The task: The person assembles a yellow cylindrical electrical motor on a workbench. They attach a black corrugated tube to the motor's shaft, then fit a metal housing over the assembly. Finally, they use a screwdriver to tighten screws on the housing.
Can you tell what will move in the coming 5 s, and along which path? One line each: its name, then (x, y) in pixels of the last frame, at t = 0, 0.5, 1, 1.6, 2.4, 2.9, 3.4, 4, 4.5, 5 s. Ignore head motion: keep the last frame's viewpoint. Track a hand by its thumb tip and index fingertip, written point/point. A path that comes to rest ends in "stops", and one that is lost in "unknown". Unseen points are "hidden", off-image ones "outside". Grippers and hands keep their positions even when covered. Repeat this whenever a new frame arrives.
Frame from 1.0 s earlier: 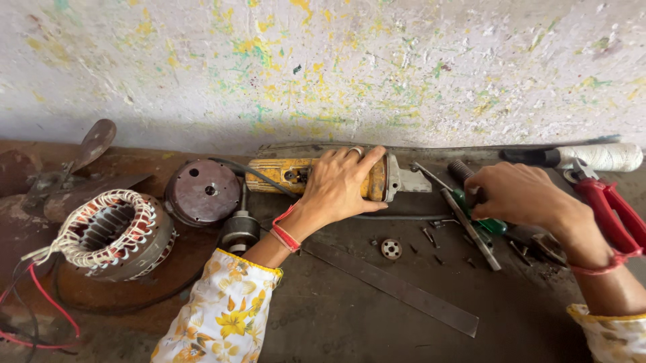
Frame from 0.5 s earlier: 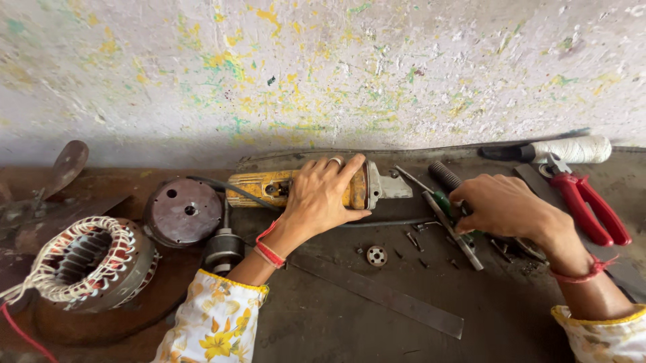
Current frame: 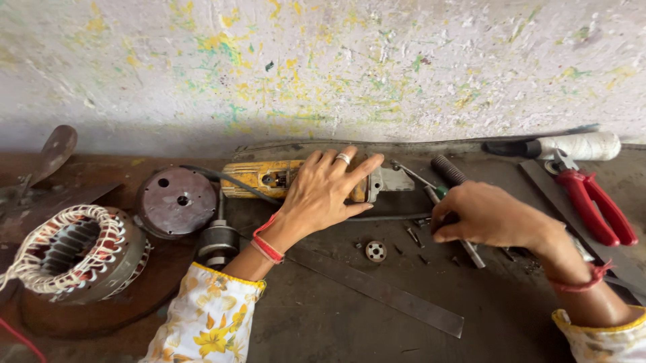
small metal screw: (423, 223) (427, 231) (399, 167) (378, 162) (377, 160) hidden hidden hidden hidden hidden
left hand: (369, 206)/(380, 153) (376, 211)/(374, 139) (373, 213)/(358, 134) (372, 210)/(348, 151) (360, 209)/(350, 149) (359, 212)/(347, 154) (351, 210)/(341, 157) (355, 215)/(347, 150) (353, 220)/(346, 154) (356, 214)/(350, 141)
right hand: (429, 240)/(430, 228) (429, 246)/(424, 234) (416, 171)/(412, 159) (387, 160)/(388, 151) (383, 164)/(384, 155) (387, 173)/(386, 163) (383, 171)/(383, 159) (358, 217)/(367, 147) (366, 221)/(370, 153) (397, 175)/(401, 132)

